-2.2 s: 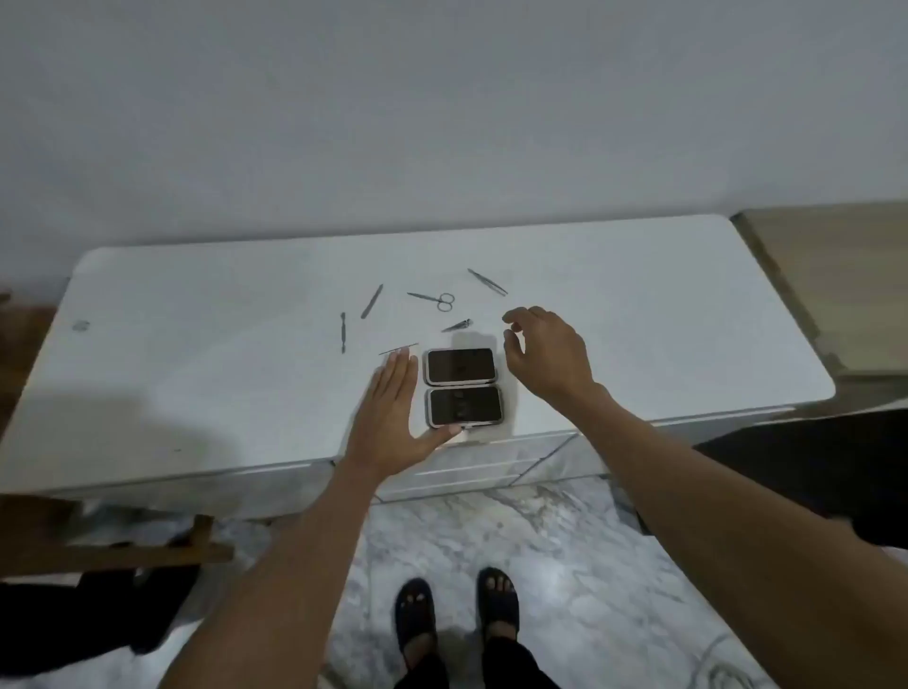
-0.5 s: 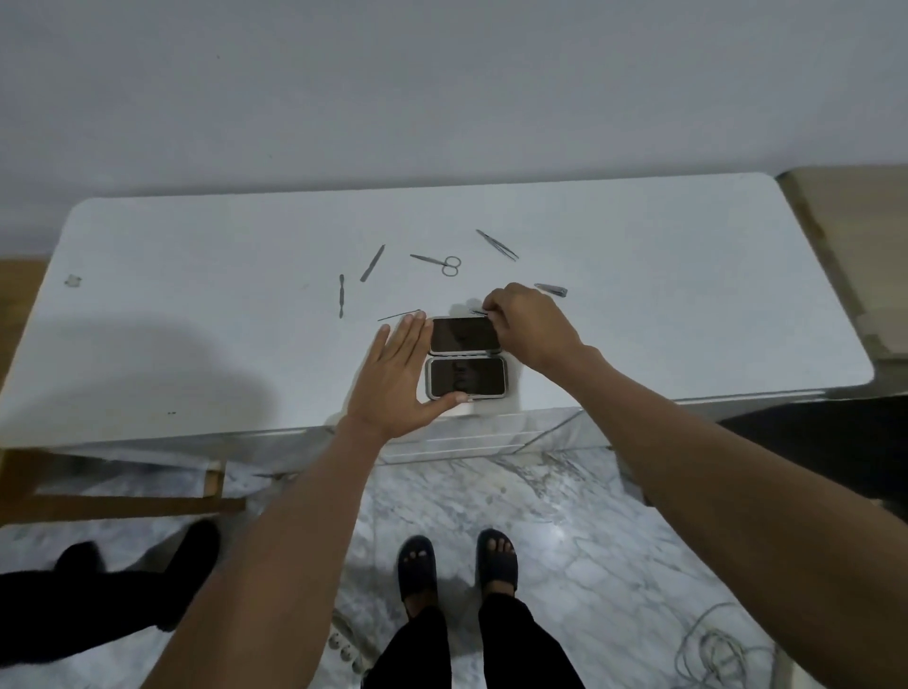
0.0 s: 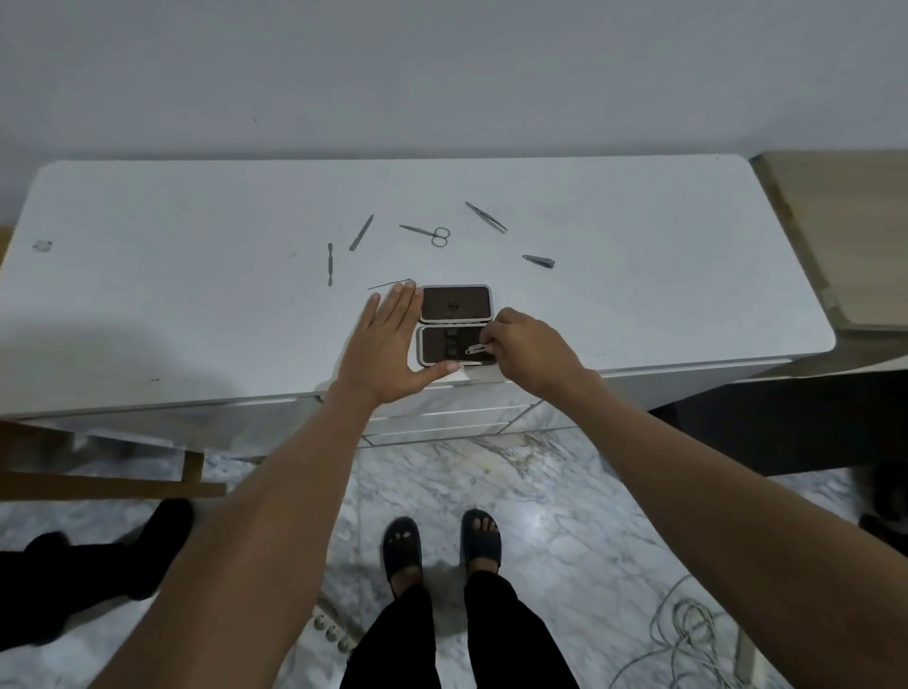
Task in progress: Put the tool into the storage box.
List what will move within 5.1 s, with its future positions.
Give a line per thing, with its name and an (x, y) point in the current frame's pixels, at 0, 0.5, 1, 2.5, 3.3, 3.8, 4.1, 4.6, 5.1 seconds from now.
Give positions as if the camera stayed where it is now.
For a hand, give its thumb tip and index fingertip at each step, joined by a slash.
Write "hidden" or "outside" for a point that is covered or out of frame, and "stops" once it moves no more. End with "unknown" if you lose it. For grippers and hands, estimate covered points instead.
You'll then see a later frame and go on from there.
small metal nail clipper: (480, 348) (470, 352) (451, 353) stops
small metal scissors: (428, 233) (428, 233) (428, 233) (429, 237) (487, 334) (489, 338) (487, 339) (461, 341) (459, 342)
right hand: (493, 341)/(487, 339) (485, 347)/(476, 339) (472, 348)/(461, 345) (453, 239)/(450, 236) (520, 328)/(511, 328) (525, 336)/(513, 331) (524, 337)/(512, 331) (487, 335)/(485, 332) (478, 328)/(477, 331)

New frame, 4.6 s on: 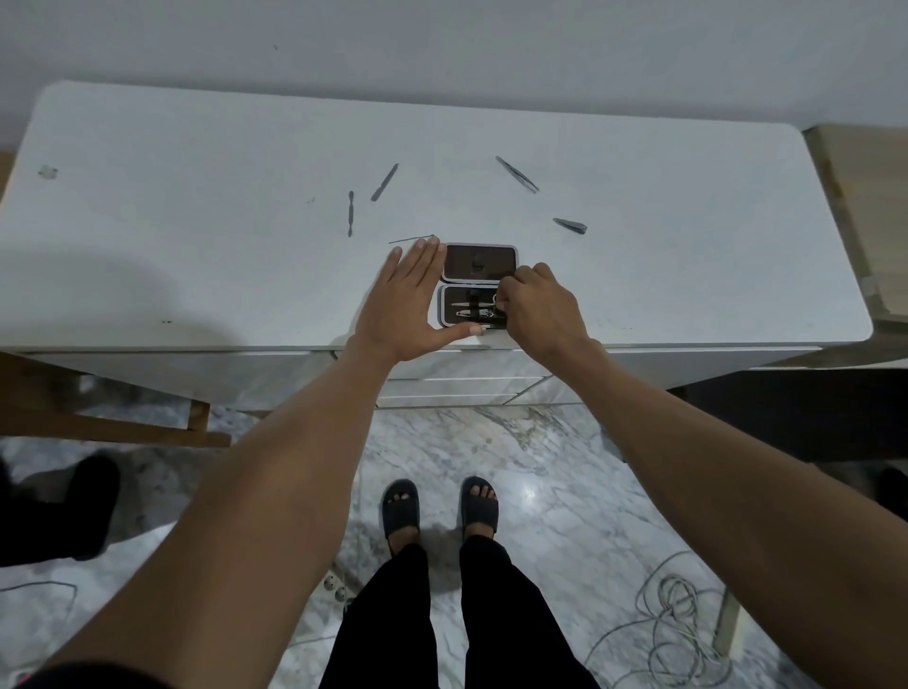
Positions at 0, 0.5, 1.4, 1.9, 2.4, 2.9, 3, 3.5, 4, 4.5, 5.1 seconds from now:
small metal nail clipper: (570, 224) (570, 224) (570, 224) (562, 229) (525, 287) (486, 293) (481, 294) stops
right hand: (513, 299)/(511, 296) (504, 291)/(502, 294) (569, 223)/(569, 221) (561, 232)/(563, 225) (523, 292)/(520, 283) (501, 296)/(496, 286) (495, 296)/(491, 286) (493, 293)/(490, 286) (491, 289)/(490, 283) (465, 199)/(465, 196) (405, 166)/(395, 157)

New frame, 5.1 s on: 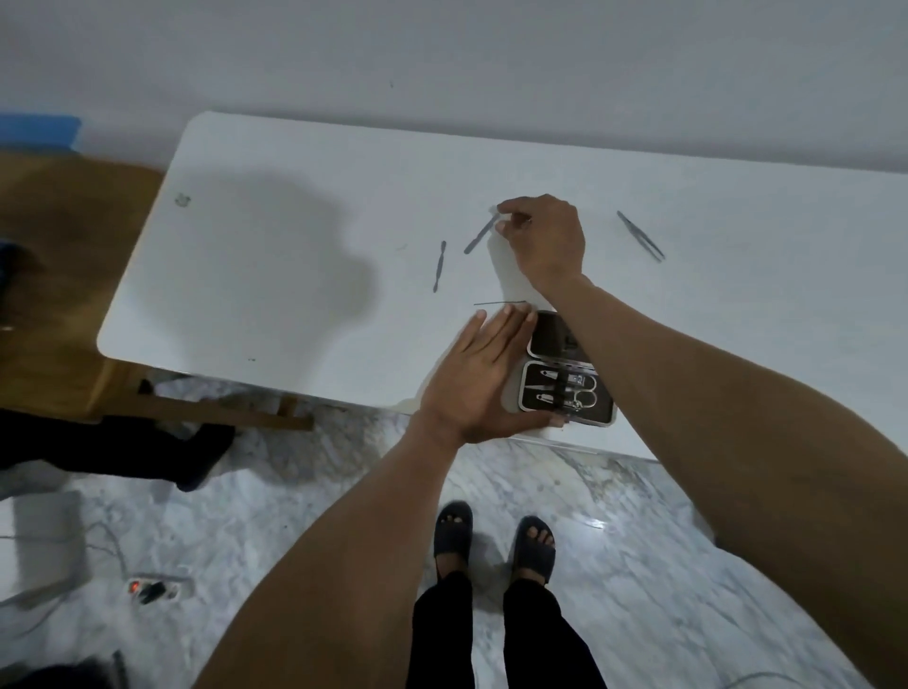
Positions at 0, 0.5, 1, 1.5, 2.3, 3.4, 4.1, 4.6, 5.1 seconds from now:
flat metal nail file: (482, 233) (476, 234) (481, 230) (544, 264) (603, 357) (581, 352) (568, 348) stops
right hand: (505, 219)/(496, 207) (500, 224)/(494, 228) (520, 234)/(515, 229) (580, 270)/(563, 267) (641, 368)/(630, 357) (631, 366)/(605, 353) (612, 354)/(588, 341) (638, 296)/(638, 283) (652, 249)/(657, 240)

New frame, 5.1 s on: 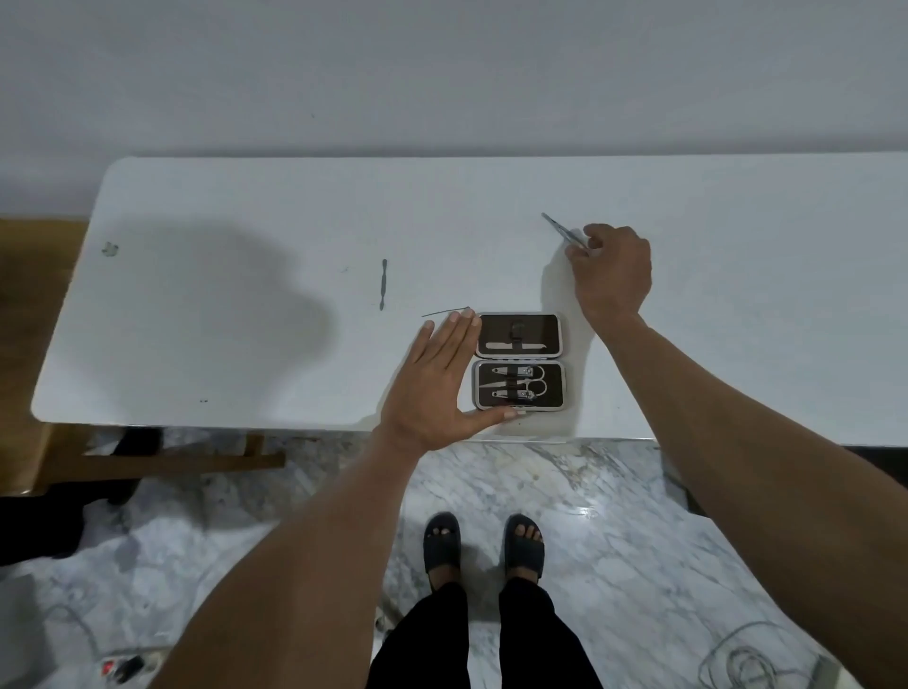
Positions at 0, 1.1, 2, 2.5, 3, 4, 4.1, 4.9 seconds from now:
metal tweezers: (567, 234) (546, 325) (515, 335) stops
thin metal ear pick: (445, 311) (445, 311) (445, 311) (445, 311) (445, 311) (463, 297) (463, 298) (469, 291)
right hand: (576, 244)/(580, 236) (585, 320)/(580, 322) (548, 330)/(542, 332) (531, 315)/(527, 314) (472, 301)/(466, 302) (495, 282)/(488, 282) (490, 284)/(488, 286) (491, 286)/(493, 261)

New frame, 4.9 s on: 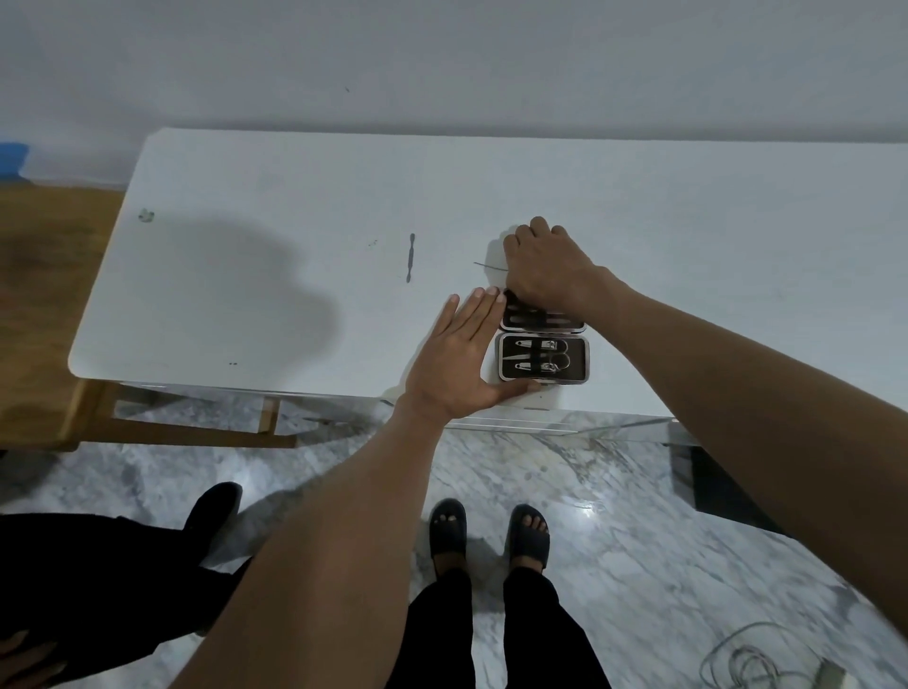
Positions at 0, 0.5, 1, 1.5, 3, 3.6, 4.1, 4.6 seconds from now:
thin metal ear pick: (495, 267) (492, 269) (500, 270) (517, 264) (558, 303) (539, 304) stops
right hand: (518, 262)/(521, 238) (502, 276)/(512, 269) (530, 263)/(526, 254) (555, 265)/(542, 262) (590, 302)/(573, 302) (576, 301)/(563, 303) (555, 267)/(546, 265) (455, 227)/(448, 221)

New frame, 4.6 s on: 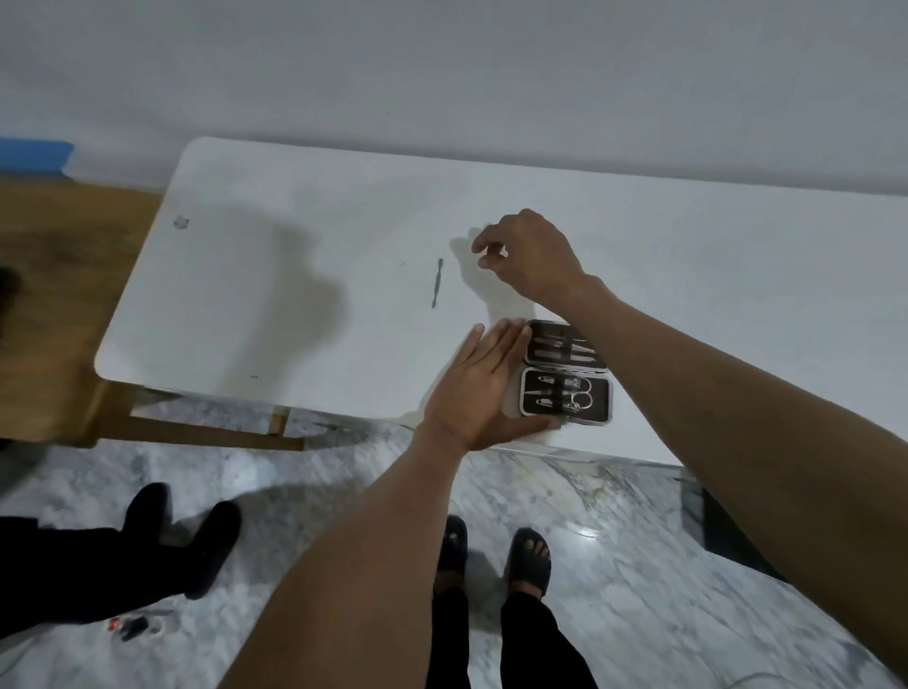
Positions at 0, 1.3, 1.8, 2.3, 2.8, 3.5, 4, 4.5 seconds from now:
double-ended metal cuticle pusher: (437, 283) (433, 273) (443, 269) (566, 299) (608, 338) (565, 337) (561, 329) (561, 329)
right hand: (486, 258)/(479, 250) (458, 266)/(460, 260) (492, 268)/(479, 265) (602, 297)/(592, 295) (648, 333)/(633, 333) (602, 339)/(586, 338) (592, 322)/(589, 310) (594, 322)/(585, 320)

